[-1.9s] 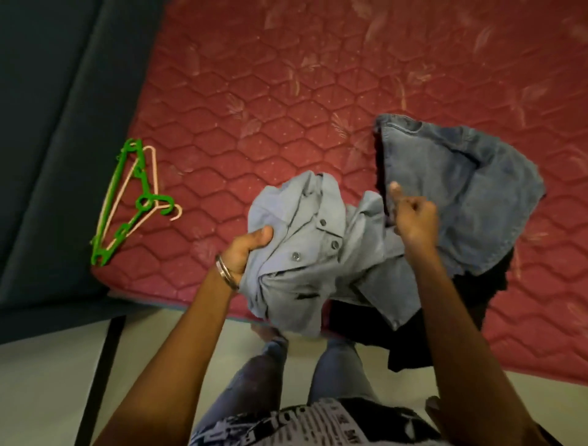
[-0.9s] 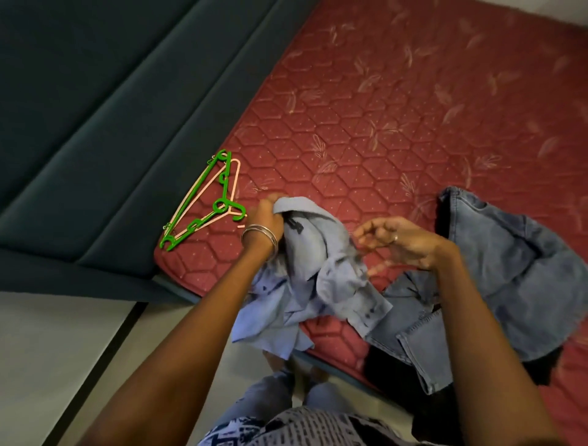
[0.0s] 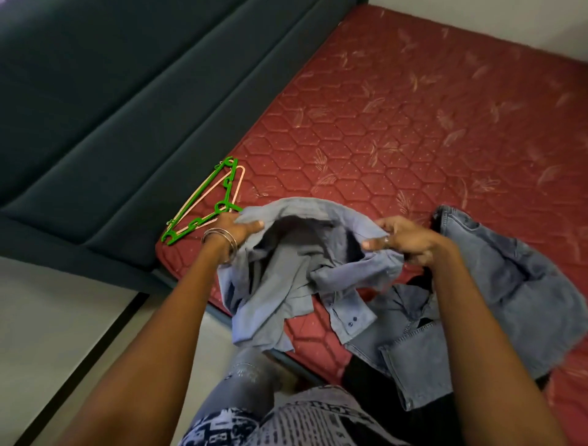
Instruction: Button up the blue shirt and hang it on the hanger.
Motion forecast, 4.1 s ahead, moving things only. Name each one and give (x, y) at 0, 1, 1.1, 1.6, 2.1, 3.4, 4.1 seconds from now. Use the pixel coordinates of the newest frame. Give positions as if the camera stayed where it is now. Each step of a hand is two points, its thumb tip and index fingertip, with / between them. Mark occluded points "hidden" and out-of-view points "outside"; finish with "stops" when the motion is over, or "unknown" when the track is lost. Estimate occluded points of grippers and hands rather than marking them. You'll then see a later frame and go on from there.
light blue button-up shirt: (299, 262) (308, 177) (307, 184) (305, 191) (309, 189) (305, 200) (303, 207)
left hand: (263, 227)/(257, 228) (283, 216)/(271, 219) (279, 236)/(269, 232) (278, 233)/(278, 237) (283, 233)/(269, 224) (263, 280)/(261, 275) (289, 297)/(289, 299)
right hand: (362, 249)/(367, 248) (327, 225)/(336, 231) (311, 241)/(328, 248) (321, 239)/(326, 240) (335, 219)/(335, 219) (315, 253)/(315, 250) (313, 294)/(310, 281)

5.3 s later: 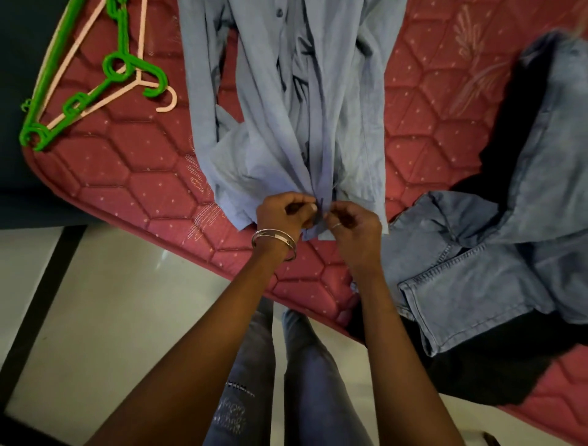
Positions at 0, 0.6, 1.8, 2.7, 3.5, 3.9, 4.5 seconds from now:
light blue button-up shirt: (303, 92) (305, 102) (301, 110) (305, 112) (307, 115) (306, 114) (303, 111)
left hand: (308, 207)/(310, 200) (313, 205)/(312, 201) (317, 209)/(309, 199) (311, 205)/(313, 204) (314, 205)/(304, 189) (305, 203)/(302, 187) (287, 198)/(283, 194)
right hand: (329, 214)/(327, 207) (328, 219)/(327, 208) (326, 212)/(321, 205) (332, 210)/(333, 207) (326, 210)/(327, 207) (331, 209)/(325, 210) (311, 207)/(317, 187)

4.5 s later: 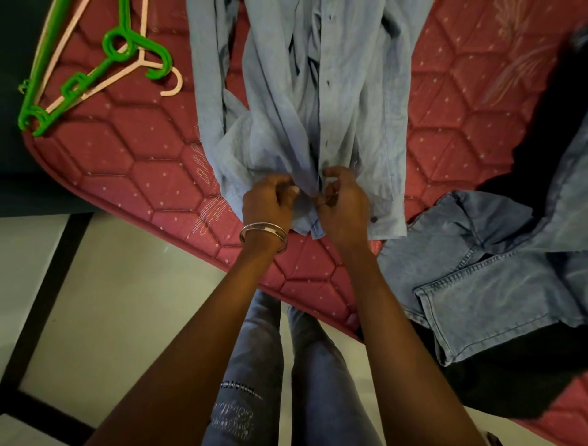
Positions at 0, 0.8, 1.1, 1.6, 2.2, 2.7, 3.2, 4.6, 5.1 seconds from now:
light blue button-up shirt: (312, 87) (305, 58) (300, 56) (297, 60) (305, 56) (306, 62) (307, 70) (306, 67) (303, 65)
left hand: (292, 185)/(288, 180) (286, 156)/(280, 166) (290, 141)/(286, 153) (290, 141)/(283, 156) (295, 142)/(288, 158) (301, 136)/(295, 153) (304, 186)/(292, 197) (301, 133)/(302, 129) (304, 130)/(304, 131)
right hand: (318, 195)/(326, 174) (301, 151)/(321, 146) (315, 143)/(316, 138) (304, 146)/(304, 149) (308, 147)/(312, 147) (309, 152)/(307, 146) (333, 141)/(326, 134) (312, 133)/(310, 124) (313, 134)/(310, 126)

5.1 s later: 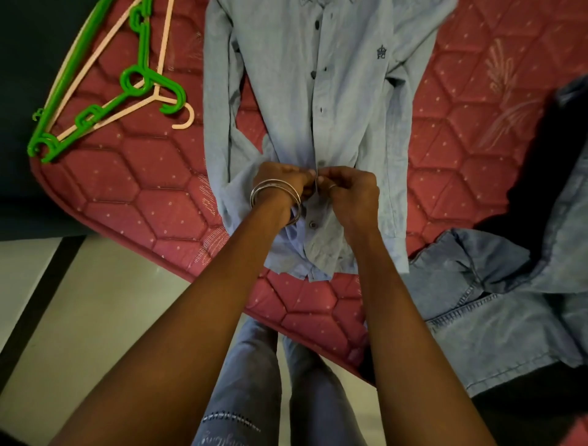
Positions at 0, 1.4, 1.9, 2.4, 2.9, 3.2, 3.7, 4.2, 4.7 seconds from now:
light blue button-up shirt: (315, 120) (320, 124) (320, 123) (322, 128) (321, 122) (319, 117) (323, 104) stops
left hand: (313, 177)/(314, 179) (319, 174)/(322, 171) (319, 171)/(320, 169) (317, 183)/(320, 171) (319, 129)/(323, 120) (301, 137)/(299, 129) (319, 124)/(309, 123) (320, 110)/(313, 115) (330, 119)/(322, 123)
right hand: (322, 181)/(319, 173) (334, 180)/(326, 180) (318, 183)/(323, 180) (328, 191)/(331, 188) (322, 137)/(328, 135) (316, 149)/(341, 140) (339, 114)/(340, 112) (351, 117)/(349, 117) (351, 122)/(349, 115)

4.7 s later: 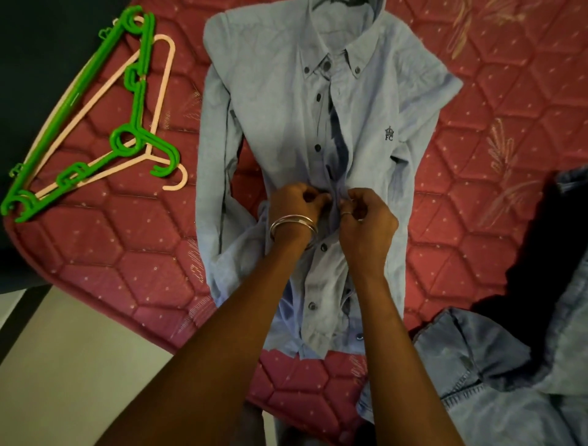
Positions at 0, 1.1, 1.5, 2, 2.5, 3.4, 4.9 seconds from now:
light blue button-up shirt: (322, 182) (317, 181) (317, 177) (313, 176) (313, 177) (303, 264) (301, 264)
left hand: (327, 192)/(319, 194) (313, 188)/(311, 188) (316, 169)/(303, 195) (307, 180)/(304, 197) (288, 188)/(276, 197) (258, 335)/(260, 314) (309, 288)/(312, 285)
right hand: (349, 200)/(347, 192) (329, 192)/(323, 191) (320, 195)/(321, 190) (318, 195)/(313, 194) (332, 201)/(346, 201) (364, 354)/(376, 327) (324, 298)/(325, 289)

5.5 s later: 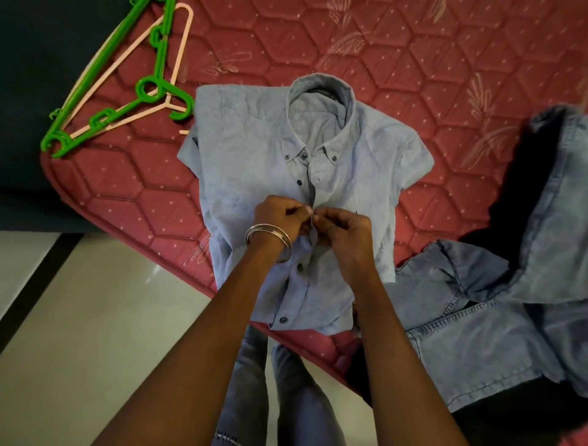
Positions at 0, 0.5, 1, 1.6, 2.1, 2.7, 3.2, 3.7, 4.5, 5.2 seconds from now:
light blue button-up shirt: (303, 207) (300, 205) (305, 209) (316, 206) (316, 206) (316, 206) (316, 206) (316, 206) (316, 206) (304, 212)
pink plastic hanger: (133, 78) (133, 78) (133, 78) (133, 78) (133, 78) (129, 69) (123, 60) (177, 25) (303, 159) outside
bunch of green plastic hangers: (122, 74) (122, 74) (122, 74) (122, 74) (102, 52) (106, 48) (107, 42) (113, 70) stops
left hand: (308, 208)/(308, 211) (299, 207)/(299, 198) (280, 203)/(281, 199) (131, 154)/(139, 155) (121, 114)/(110, 84) (106, 94)/(111, 106) (105, 86)/(109, 92) (106, 112)/(106, 106) (267, 101)/(276, 113) (261, 59)/(255, 60)
right hand: (318, 219)/(314, 215) (314, 218)/(305, 219) (330, 214)/(323, 210) (219, 100)/(214, 108) (173, 116)/(190, 112) (185, 123)/(199, 118) (170, 104)/(169, 100) (225, 5)/(237, 30) (423, 132)/(415, 90) outside

